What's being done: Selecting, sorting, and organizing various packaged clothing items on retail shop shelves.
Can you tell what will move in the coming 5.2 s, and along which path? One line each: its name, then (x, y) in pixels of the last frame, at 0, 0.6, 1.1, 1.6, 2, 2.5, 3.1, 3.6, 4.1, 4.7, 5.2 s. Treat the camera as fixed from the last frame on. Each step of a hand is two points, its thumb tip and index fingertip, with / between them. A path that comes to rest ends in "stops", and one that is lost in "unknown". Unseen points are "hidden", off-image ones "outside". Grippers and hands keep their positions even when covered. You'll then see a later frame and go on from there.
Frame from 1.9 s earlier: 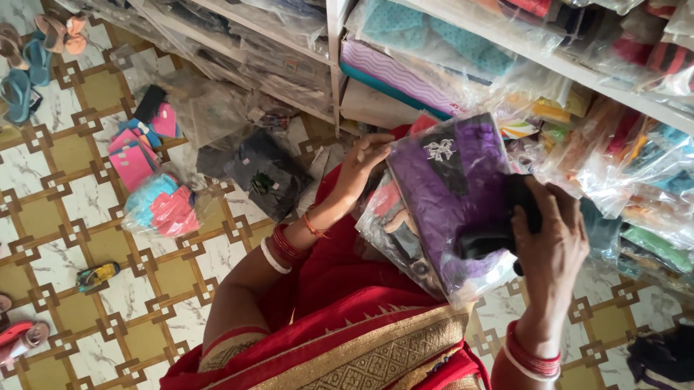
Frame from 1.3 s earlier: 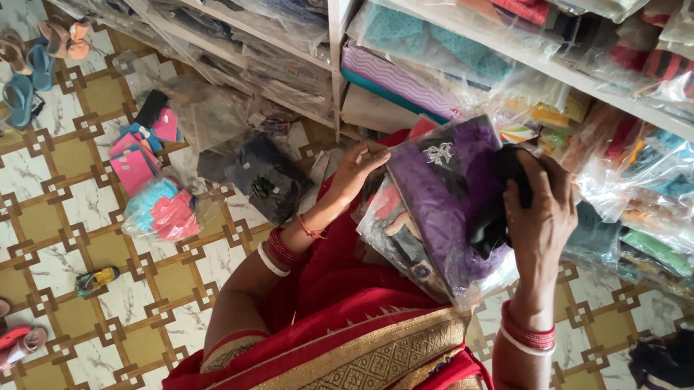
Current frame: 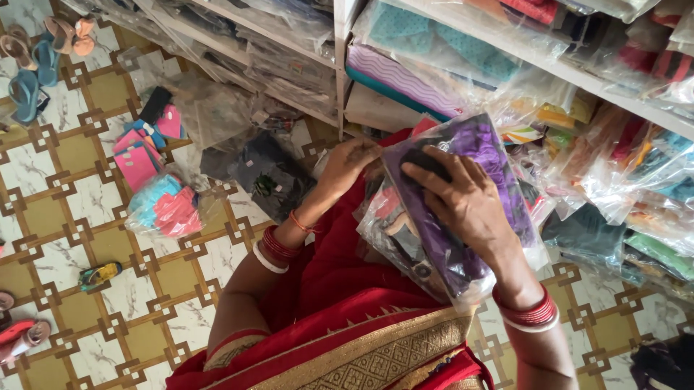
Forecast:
purple and black garment in clear packet: (460, 204) (463, 199) (463, 201) (464, 200) (459, 193) (448, 169) (446, 163) stops
black dusting cloth: (432, 173) (401, 157) (398, 155) (400, 188) (427, 235) (495, 252) (468, 242) (524, 223) (515, 216) (514, 222) (494, 227)
left hand: (378, 151)/(380, 153) (371, 146)/(378, 152) (370, 147)/(378, 152) (373, 145)/(374, 157) (376, 142)/(379, 147) (369, 107)/(373, 106) (424, 267)/(437, 257) (422, 263)/(451, 262) (426, 267)/(443, 261) (424, 262)/(451, 258) (422, 259)/(450, 253)
right hand: (428, 191)/(413, 163) (398, 171)/(379, 147) (396, 171)/(375, 144) (399, 207)/(378, 183) (429, 259)/(416, 231) (493, 249)/(514, 225) (471, 250)/(477, 219) (531, 219)/(550, 195) (526, 207)/(518, 183) (520, 215)/(519, 189) (493, 233)/(493, 201)

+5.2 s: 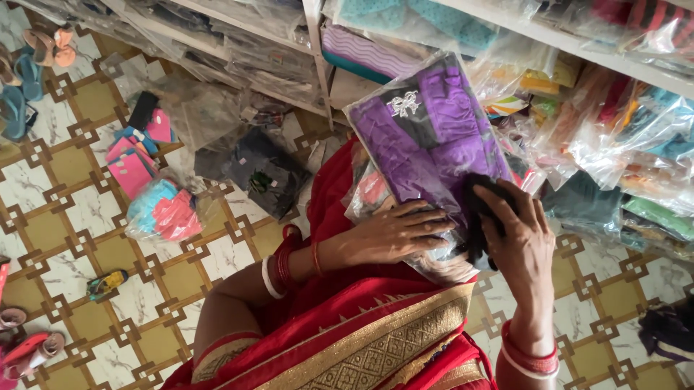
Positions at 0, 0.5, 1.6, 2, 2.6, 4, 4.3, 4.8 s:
black dusting cloth: (485, 211) (515, 220) (535, 240) (561, 246) (551, 263) (481, 235) (489, 244) (487, 245)
left hand: (419, 248)/(446, 241) (430, 244)/(449, 219) (434, 253)/(450, 224) (454, 246)/(464, 217) (470, 220)/(465, 213) (466, 209)/(470, 198) (455, 211)/(471, 207) (458, 198)/(471, 183)
right hand: (485, 217)/(481, 185) (520, 220)/(525, 189) (537, 242)/(541, 218) (568, 250)/(590, 230) (558, 258)/(580, 237) (473, 246)/(472, 217) (486, 258)/(484, 228) (488, 258)/(488, 226)

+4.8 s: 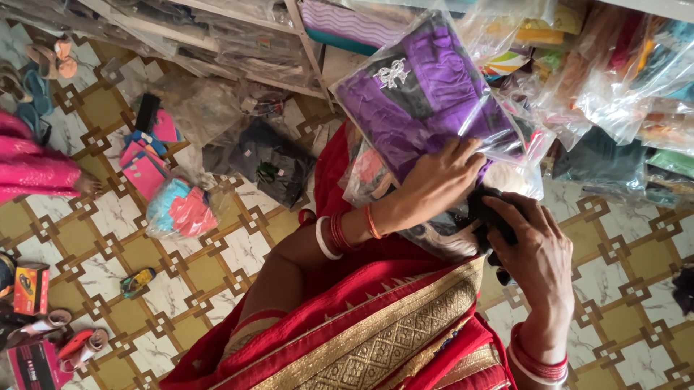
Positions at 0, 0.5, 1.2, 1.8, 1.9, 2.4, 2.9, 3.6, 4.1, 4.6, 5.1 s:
purple and black garment in clear packet: (429, 108) (426, 109) (427, 107) (425, 103) (424, 104) (426, 104) (423, 105) (419, 105) (418, 108) stops
black dusting cloth: (491, 219) (486, 190) (493, 197) (523, 201) (522, 206) (494, 195) (503, 200) (492, 198) (482, 202) stops
left hand: (460, 171)/(472, 154) (458, 170)/(475, 151) (471, 167)/(470, 157) (455, 164)/(475, 145) (459, 162)/(482, 143) (490, 148)/(477, 145) (484, 147)/(474, 143) (475, 143)/(469, 136) (476, 145)/(469, 137) (475, 143)/(466, 139) (475, 153)/(468, 146)
right hand: (493, 232)/(490, 198) (484, 196)/(485, 169) (492, 207)/(494, 176) (524, 202)/(531, 178) (526, 209)/(533, 184) (494, 201)/(498, 171) (505, 200)/(512, 170) (495, 203)/(500, 169) (480, 199)/(490, 169) (491, 161)/(500, 153) (487, 155)/(494, 147)

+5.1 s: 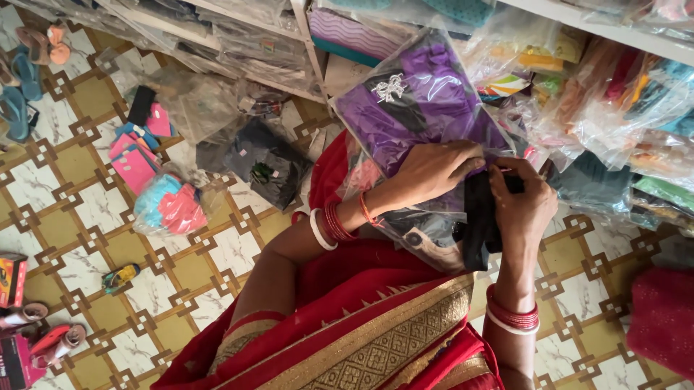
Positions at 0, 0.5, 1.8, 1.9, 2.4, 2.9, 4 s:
black dusting cloth: (484, 213) (543, 239) (509, 207) (510, 215) (482, 238) (549, 223) (521, 209)
left hand: (482, 165)/(475, 158) (481, 159)/(472, 156) (479, 160)/(474, 153) (478, 157)/(472, 153) (485, 165)/(480, 158) (443, 274)/(465, 274) (415, 194)/(446, 158)
right hand: (493, 168)/(500, 160) (581, 219)/(583, 216) (509, 205)/(512, 184) (511, 214)/(517, 191) (480, 245)/(472, 223) (549, 231)/(558, 207) (528, 202)/(548, 185)

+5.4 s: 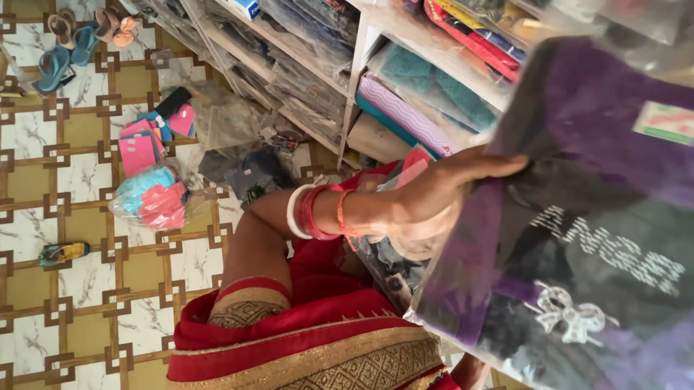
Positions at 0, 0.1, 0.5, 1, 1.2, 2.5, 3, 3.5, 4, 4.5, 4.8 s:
purple and black garment in clear packet: (591, 217) (601, 216) (624, 96) (630, 109) (642, 107) hidden hidden hidden hidden hidden hidden
black dusting cloth: hidden hidden (484, 287) (474, 283) (473, 283) (480, 280) (482, 279) (506, 280) (447, 231) (451, 244) (472, 273)
left hand: (504, 160)/(530, 160) (540, 151)/(565, 160) (544, 27)/(571, 25) (570, 28)/(590, 38) (600, 6)/(621, 3) outside unknown
right hand: (498, 284)/(517, 279) (497, 283)/(518, 279) (492, 283)/(514, 275) (479, 277)/(498, 268) (478, 277)/(498, 267) (484, 272)/(505, 262) (485, 271)/(505, 261) (513, 274)/(537, 270) (448, 231)/(465, 214) (451, 249)/(465, 224) (474, 278)/(495, 257)

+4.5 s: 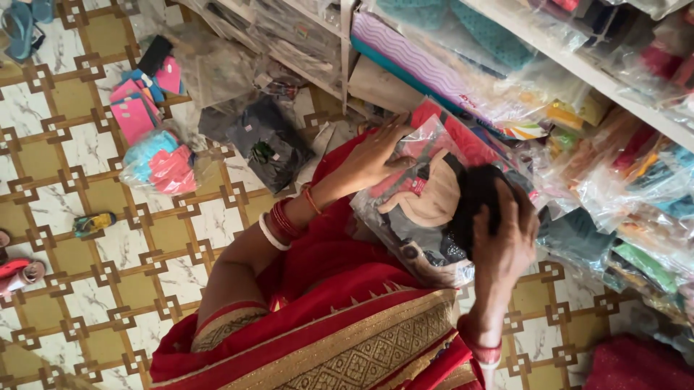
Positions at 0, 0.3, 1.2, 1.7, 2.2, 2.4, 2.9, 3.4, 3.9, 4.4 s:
black dusting cloth: (483, 204) (505, 232) (491, 215) (462, 219) (452, 178) (429, 186) (474, 231) (432, 228) (516, 247) (546, 254)
black and beige garment in clear packet: (430, 206) (437, 204) (468, 187) (471, 194) (470, 188) (467, 184) (476, 180) (475, 184) (471, 183) (577, 142)
left hand: (413, 163)/(413, 129) (420, 158)/(409, 141) (396, 122)/(433, 129) (434, 165)/(460, 160) (430, 133)/(452, 129) (418, 128)/(444, 132) (423, 126)/(451, 113) (438, 148)/(448, 137) (428, 137)/(437, 130) (450, 83)/(529, 78)
right hand: (482, 209)/(499, 181) (507, 237)/(533, 214) (498, 217)/(523, 195) (475, 221)/(495, 199) (455, 181)/(477, 153) (429, 198)/(438, 169) (478, 244)/(490, 215) (438, 244)/(446, 217) (526, 250)/(550, 233) (552, 263)/(579, 250)

